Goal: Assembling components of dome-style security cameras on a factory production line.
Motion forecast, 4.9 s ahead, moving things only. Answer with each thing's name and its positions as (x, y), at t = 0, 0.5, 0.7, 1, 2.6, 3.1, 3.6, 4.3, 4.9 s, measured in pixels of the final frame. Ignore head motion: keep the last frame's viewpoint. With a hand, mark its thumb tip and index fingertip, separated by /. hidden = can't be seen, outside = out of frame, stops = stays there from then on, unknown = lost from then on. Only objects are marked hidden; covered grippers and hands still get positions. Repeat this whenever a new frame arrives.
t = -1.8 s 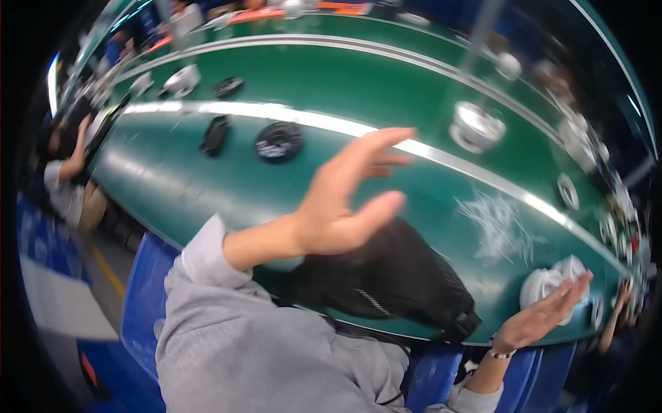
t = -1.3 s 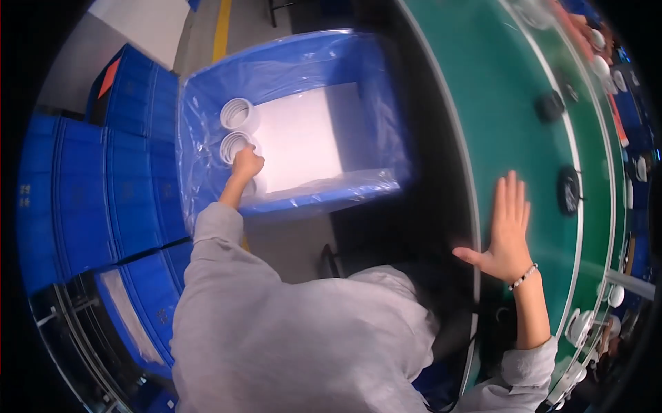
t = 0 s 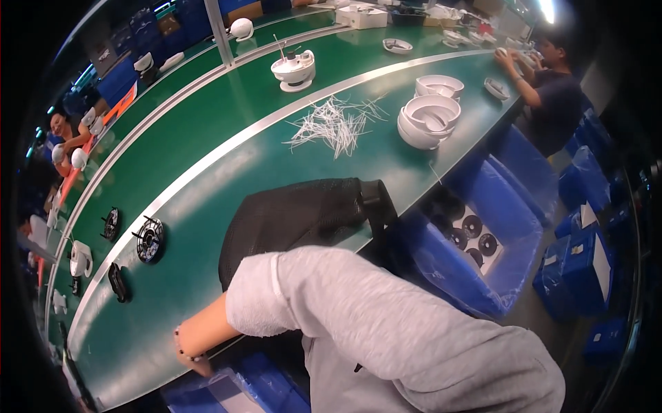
stack of white plastic rings: hidden (235, 83) (372, 24) (386, 59) (346, 94) stops
white plastic ring: (431, 113) (431, 113) (431, 113) (431, 113) (431, 113) (431, 113) (431, 113) (426, 93) (204, 231)
left hand: (173, 349)/(154, 312) (143, 114)/(164, 111) (329, 4)/(355, 13) (360, 55)/(374, 64) (60, 297)/(51, 264) (83, 297)/(66, 263) (143, 173)/(132, 135) unknown
right hand: (214, 372)/(188, 352) (288, 72)/(231, 69) (417, 19)/(371, 20) (402, 49)/(393, 57) unknown

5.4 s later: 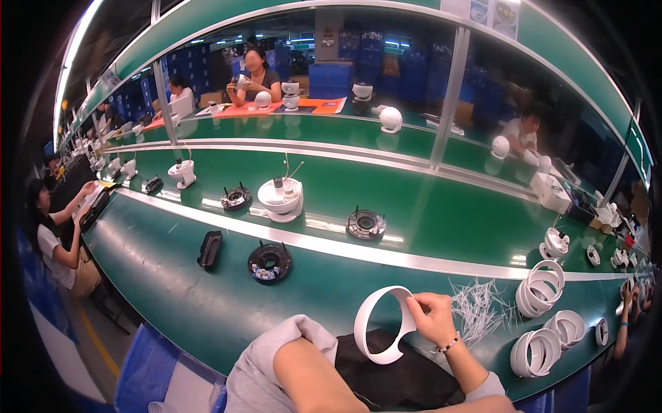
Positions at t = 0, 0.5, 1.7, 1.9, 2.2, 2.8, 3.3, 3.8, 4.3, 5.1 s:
white plastic ring: (386, 324) (387, 318) (325, 271) (355, 259) (381, 281) (408, 264) (357, 270) (307, 274) (284, 271) (273, 268)
black disc with circuit board: (365, 223) (365, 223) (365, 223) (365, 223) (365, 223) (349, 231) (304, 272) (286, 274) (269, 265) (254, 268)
left hand: (286, 302)/(299, 315) (306, 310)/(325, 324) (294, 257)/(301, 259) (342, 268)/(328, 254) (370, 273)/(368, 253) (339, 227)/(337, 223) (287, 258)/(306, 253) (267, 238)/(306, 255) (257, 236)/(291, 252) (239, 235)/(270, 249)
right hand: (407, 300)/(407, 300) (408, 293)/(405, 297) (343, 250)/(372, 228) (329, 261)/(379, 240) (399, 271)/(378, 256) (426, 261)/(406, 234) unknown

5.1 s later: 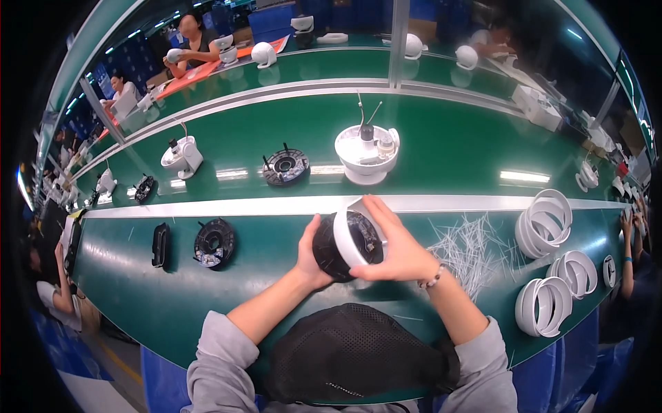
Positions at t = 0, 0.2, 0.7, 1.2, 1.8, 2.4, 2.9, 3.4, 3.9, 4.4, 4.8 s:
white plastic ring: (359, 236) (355, 230) (332, 234) (303, 242) (287, 245) (266, 244) (253, 240) (238, 245) (252, 247) (238, 244) (216, 228)
black disc with circuit board: (345, 245) (338, 239) (321, 243) (304, 242) (287, 246) (263, 244) (249, 243) (234, 244) (248, 244) (233, 240) (210, 225)
left hand: (316, 213)/(356, 217) (308, 206)/(350, 211) (291, 209)/(335, 214) (270, 206)/(313, 211) (262, 207)/(306, 217) (252, 237)/(277, 228) (233, 226)/(264, 221) (218, 239)/(247, 230) (221, 222)/(233, 222) (211, 223)/(218, 216) (184, 223)/(192, 206)
right hand: (355, 272)/(369, 198) (342, 256)/(372, 196) (311, 264)/(354, 197) (289, 275)/(327, 206) (282, 279)/(295, 205) (259, 278)/(269, 206) (233, 270)/(263, 203) (233, 220)/(253, 198) (264, 209)/(270, 217) (248, 209)/(253, 215) (244, 206)/(244, 233)

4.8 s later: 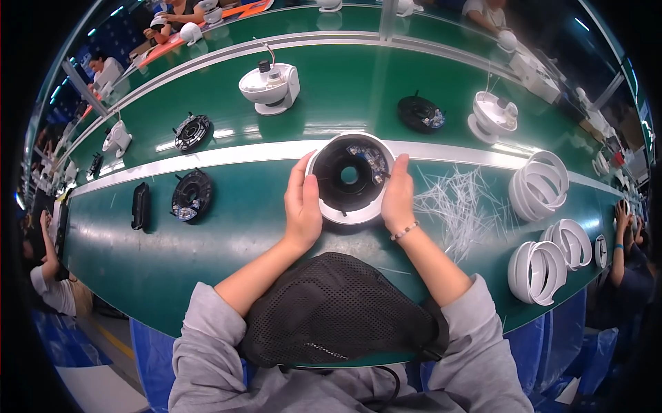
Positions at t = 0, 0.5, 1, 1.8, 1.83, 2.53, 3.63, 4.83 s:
white plastic ring: (351, 179) (328, 128) (314, 105) stops
black disc with circuit board: (350, 176) (326, 128) (319, 108) stops
white plastic ring: (542, 273) (542, 273) (487, 280) (493, 259) (472, 242) (308, 182) (251, 174) (183, 201)
black disc with circuit board: (421, 114) (421, 114) (421, 114) (335, 119) (314, 122) (199, 193) (169, 187) (149, 205)
left hand: (309, 174)/(311, 152) (296, 110)/(312, 123) (324, 97)/(322, 70) (317, 115)/(322, 106) (299, 121)/(305, 111) (193, 190)/(195, 175) (164, 184)/(199, 168) (150, 183)/(176, 183)
right hand: (399, 154)/(377, 184) (396, 167)/(415, 140) (499, 317)/(514, 306) (452, 309)/(455, 307) (431, 306)/(433, 303) (304, 191)/(292, 186) (195, 217)/(227, 139) (157, 239)/(156, 166)

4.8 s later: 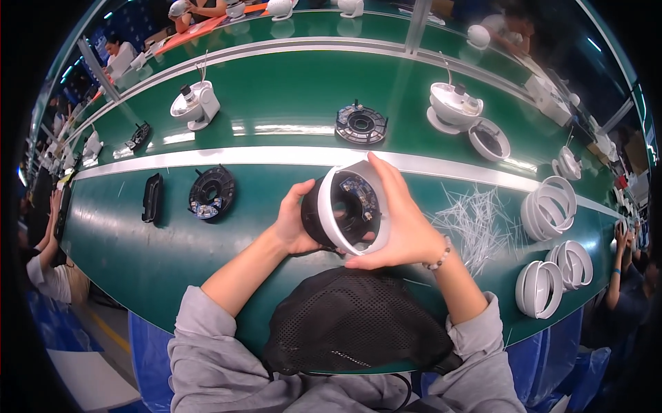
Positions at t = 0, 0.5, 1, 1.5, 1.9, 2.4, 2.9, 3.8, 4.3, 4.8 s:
white plastic ring: (354, 209) (308, 217) (278, 221) (266, 181) (269, 106) (260, 103) stops
black disc with circuit board: (340, 211) (309, 218) (279, 222) (267, 183) (268, 108) (260, 105) stops
white plastic ring: (542, 289) (542, 289) (542, 289) (542, 289) (542, 289) (484, 302) (518, 279) (253, 216) (254, 224) (200, 189)
black disc with circuit board: (361, 124) (361, 124) (361, 124) (361, 124) (361, 124) (366, 126) (350, 136) (188, 185) (171, 181) (189, 171)
left hand: (313, 177)/(358, 185) (288, 169)/(341, 185) (272, 179)/(315, 194) (257, 160)/(281, 161) (245, 94)/(254, 98) (358, 116)/(354, 97) (348, 124)/(344, 117) (187, 188)/(183, 169) (172, 187)/(177, 177) (204, 190)/(188, 165)
right hand: (355, 261)/(375, 156) (317, 265)/(332, 168) (293, 267)/(302, 174) (268, 229)/(292, 150) (485, 282)/(500, 271) (509, 283)/(510, 270) (544, 272)/(545, 265) (262, 239)/(277, 164) (258, 265)/(261, 178) (190, 200)/(228, 160)

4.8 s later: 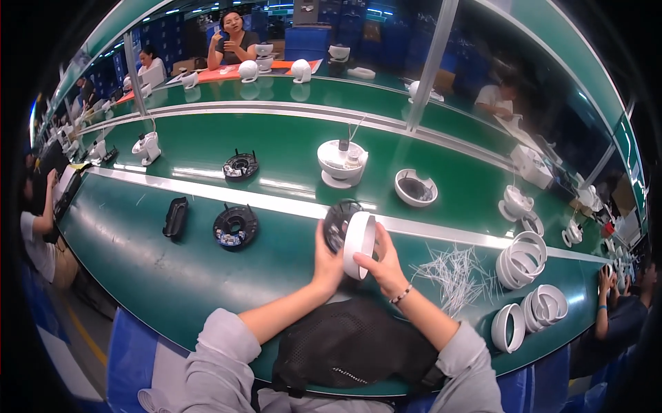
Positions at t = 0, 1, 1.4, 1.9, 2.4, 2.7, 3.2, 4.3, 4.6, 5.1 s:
white plastic ring: (360, 245) (353, 243) (329, 253) (350, 234) (347, 237) (325, 246) (328, 249) (328, 250) (326, 246) (300, 169)
black disc with circuit board: (343, 226) (315, 232) (303, 232) (301, 243) (311, 239) (324, 243) (329, 247) (330, 246) (330, 244) (302, 169)
left hand: (349, 246)/(320, 218) (305, 244)/(329, 227) (281, 209)/(322, 221) (290, 218)/(321, 221) (295, 217)/(327, 224) (302, 221)/(334, 229) (306, 221)/(342, 232) (320, 234)/(340, 235) (321, 244)/(317, 233) (297, 168)/(283, 173)
right hand: (360, 253)/(376, 224) (359, 249)/(355, 224) (328, 279)/(346, 226) (371, 239)/(346, 217) (348, 256)/(355, 218) (312, 276)/(351, 220) (311, 279)/(354, 220) (314, 277)/(350, 221) (312, 275)/(346, 222) (313, 273)/(338, 225)

